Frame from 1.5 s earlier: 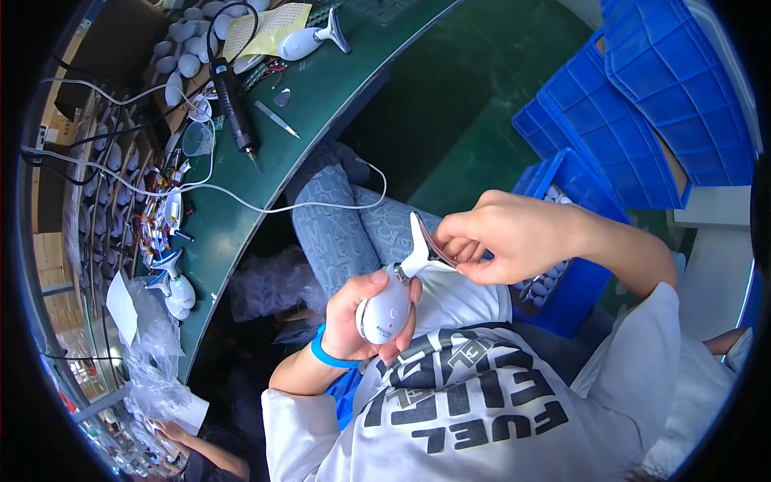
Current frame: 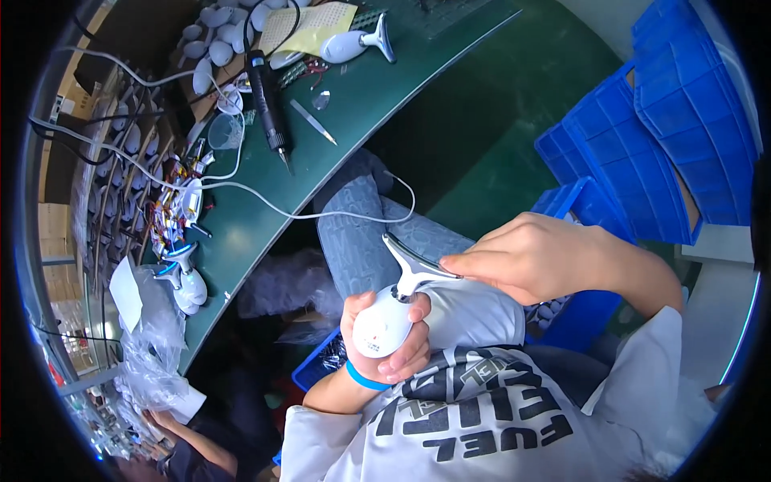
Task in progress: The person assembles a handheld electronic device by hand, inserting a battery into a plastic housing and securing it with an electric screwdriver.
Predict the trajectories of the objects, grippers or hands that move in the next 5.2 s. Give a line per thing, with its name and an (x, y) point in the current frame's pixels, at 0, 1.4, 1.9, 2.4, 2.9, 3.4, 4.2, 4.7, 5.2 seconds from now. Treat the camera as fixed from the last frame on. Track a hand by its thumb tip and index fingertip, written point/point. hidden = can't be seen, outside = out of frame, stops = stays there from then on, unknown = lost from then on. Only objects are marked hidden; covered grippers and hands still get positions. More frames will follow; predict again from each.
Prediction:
white handheld massager body: (387, 316) (391, 341) (406, 357) (412, 357) (416, 348) (418, 320) stops
curved chrome head plate: (419, 257) (414, 298) (419, 306) (424, 315) (429, 323) (430, 315) stops
left hand: (363, 292)/(412, 319) (381, 322)/(411, 341) (417, 328)/(433, 331) (422, 331)/(431, 331) (429, 343)/(427, 338) (420, 335)/(413, 315) (420, 329)/(413, 317) stops
right hand: (485, 279)/(453, 265) (443, 311)/(410, 291) (444, 325)/(405, 305) (442, 322)/(418, 310) (437, 310)/(411, 310) (427, 301)/(410, 302) (424, 301)/(412, 303) (431, 298)/(416, 304) (423, 298)/(413, 302)

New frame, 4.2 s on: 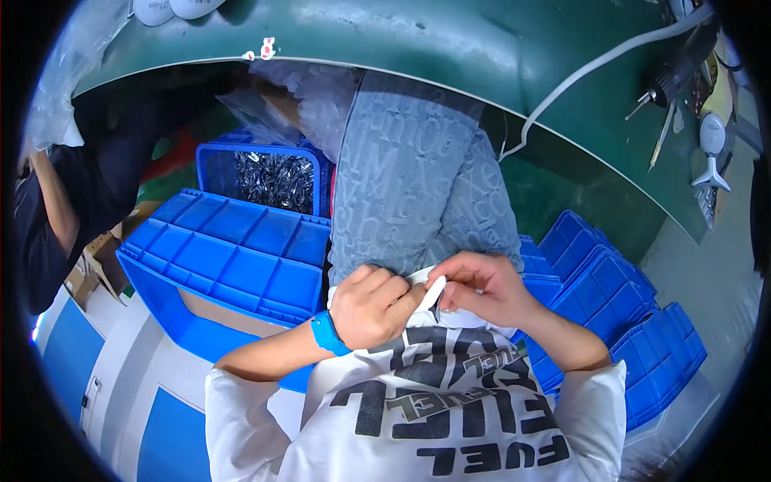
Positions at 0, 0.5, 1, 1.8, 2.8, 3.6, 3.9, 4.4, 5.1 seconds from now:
white handheld massager body: (424, 296) (426, 295) (425, 293) (427, 288) (414, 225) (424, 358) (430, 379) (438, 394) (419, 366)
curved chrome head plate: (437, 308) (436, 307) (436, 305) (437, 301) (435, 145) (495, 229) (501, 255) (505, 274) (503, 283)
small gray pry pick: (677, 120) (677, 120) (677, 120) (677, 120) (657, 160) (608, 272) (585, 291) (582, 298) (537, 301)
left hand: (410, 301)/(420, 290) (409, 299)/(419, 288) (409, 296)/(417, 287) (408, 295)/(421, 283) (407, 175)/(444, 180) (416, 260)/(485, 286) (438, 304)/(483, 303) (455, 331)/(506, 299) (465, 293)/(484, 294)
right hand: (446, 292)/(434, 277) (449, 289)/(433, 280) (446, 285)/(432, 275) (445, 281)/(431, 274) (620, 196)/(657, 171) (586, 294)/(625, 304) (566, 310)/(604, 320) (566, 317)/(600, 324) (551, 302)/(559, 294)

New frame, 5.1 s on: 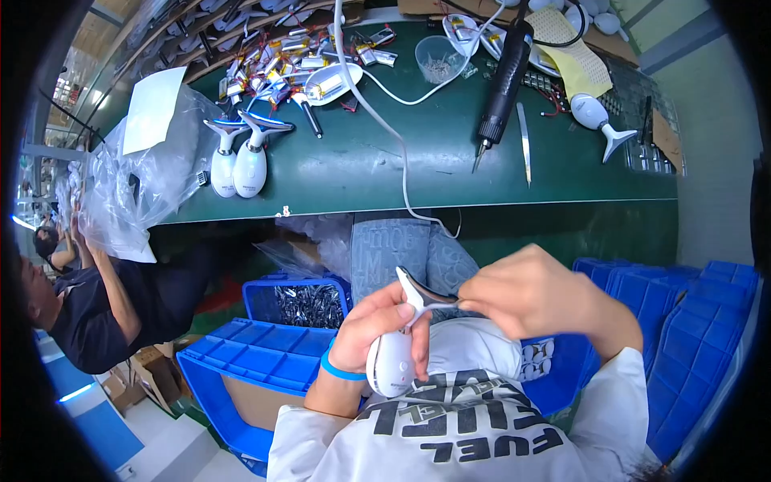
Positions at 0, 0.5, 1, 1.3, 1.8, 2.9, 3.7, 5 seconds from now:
white handheld massager body: (393, 354) (395, 338) (396, 327) (387, 306) (411, 301) (408, 299) (409, 291) (394, 296)
curved chrome head plate: (428, 294) (410, 273) (399, 262) (407, 278) (426, 277) (419, 282) hidden (425, 279)
small gray pry pick: (459, 301) (440, 286) (431, 273) (476, 266) (436, 269) (424, 270) (419, 266) hidden
left hand: (402, 301)/(423, 306) (392, 287)/(420, 298) (389, 283)/(410, 287) (407, 303)/(401, 287) (416, 302)/(415, 276) (404, 310)/(405, 292) (409, 300)/(407, 282) (412, 301)/(407, 283)
right hand: (477, 302)/(476, 293) (462, 302)/(461, 295) (457, 294)/(450, 282) (468, 274)/(473, 269) (436, 275)/(439, 271) (422, 276)/(431, 279) (422, 272)/(430, 277) (556, 179)/(557, 162)

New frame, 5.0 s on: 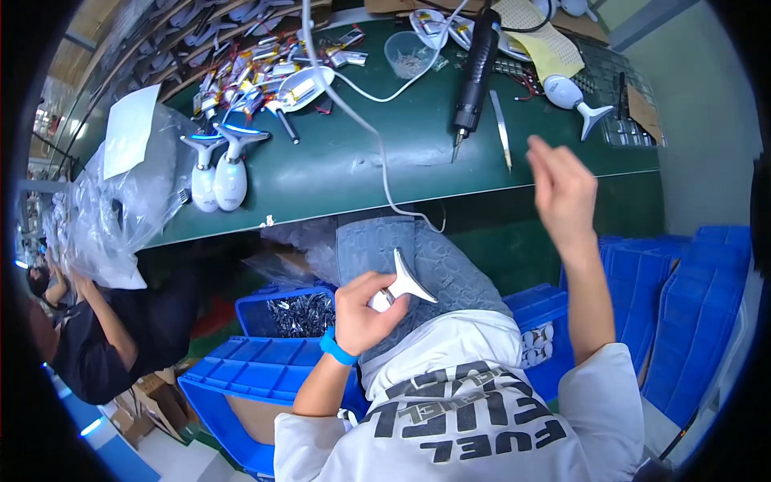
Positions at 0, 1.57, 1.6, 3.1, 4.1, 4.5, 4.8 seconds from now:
white handheld massager body: (387, 295) (389, 335) (388, 334) (387, 323) (383, 325) (376, 321) (376, 320)
curved chrome head plate: (416, 275) hidden hidden (438, 276) (445, 289) (426, 288) (430, 282)
left hand: (405, 299)/(398, 281) (407, 315)/(408, 330) (407, 314)/(409, 330) (403, 331)/(403, 318) (407, 319)/(403, 309) (400, 310)/(394, 305) (401, 311)/(394, 304)
right hand: (537, 161)/(536, 144) (425, 328)/(422, 298) (425, 327)/(423, 298) (440, 278)/(432, 265) (421, 312)/(425, 311) (425, 302)/(409, 275) (438, 290)/(413, 270)

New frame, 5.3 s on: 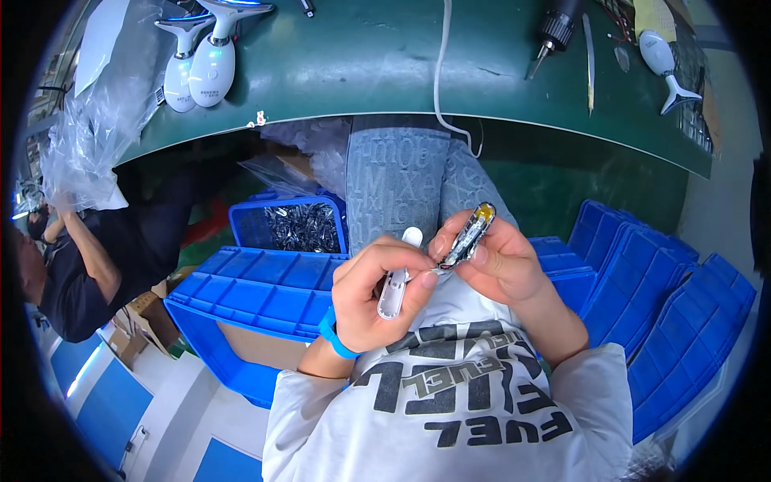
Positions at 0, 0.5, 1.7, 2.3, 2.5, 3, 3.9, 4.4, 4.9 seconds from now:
white handheld massager body: (395, 284) (394, 294) (387, 282) (272, 62) (281, 53) (302, 48) stops
curved chrome head plate: (467, 236) (467, 249) (446, 248) (462, 218) (466, 219) (471, 229) (438, 205) (460, 207) (457, 206)
left hand: (432, 276)/(422, 264) (431, 283)/(419, 270) (424, 276)/(413, 261) (361, 49)/(398, 3) (371, 60)/outside (233, 197)/(249, 178) (325, 146)/(322, 146) (373, 186)/(369, 187) (391, 190)/(385, 189)
right hand: (479, 257)/(450, 224) (470, 275)/(450, 240) (456, 268)/(428, 231) (465, 244)/(447, 213) (470, 243)/(452, 213) (468, 254)/(460, 219) (425, 219)/(432, 212) (448, 233)/(444, 222) (445, 227)/(440, 223)

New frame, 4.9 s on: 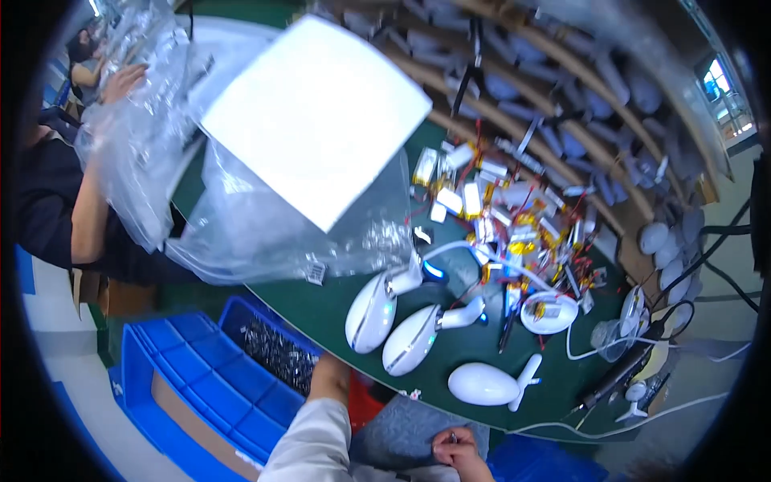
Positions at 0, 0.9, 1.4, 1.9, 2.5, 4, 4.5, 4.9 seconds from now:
curved chrome head plate: (454, 439) (464, 429) (460, 431) (461, 431) (462, 429) (457, 450) stops
left hand: (377, 366)/(371, 361) (322, 306)/(326, 301) (360, 363)/(357, 355) (340, 312)/(337, 303) (341, 318)/(338, 309) (415, 451)/(422, 420) (424, 447)/(431, 416) (438, 463)/(436, 404)
right hand: (438, 448)/(436, 444) (450, 436)/(450, 435) (446, 438)/(445, 437) (447, 438)/(445, 437) (448, 438)/(445, 436) (432, 456)/(433, 447) (444, 461)/(438, 458) (439, 453)/(443, 449)

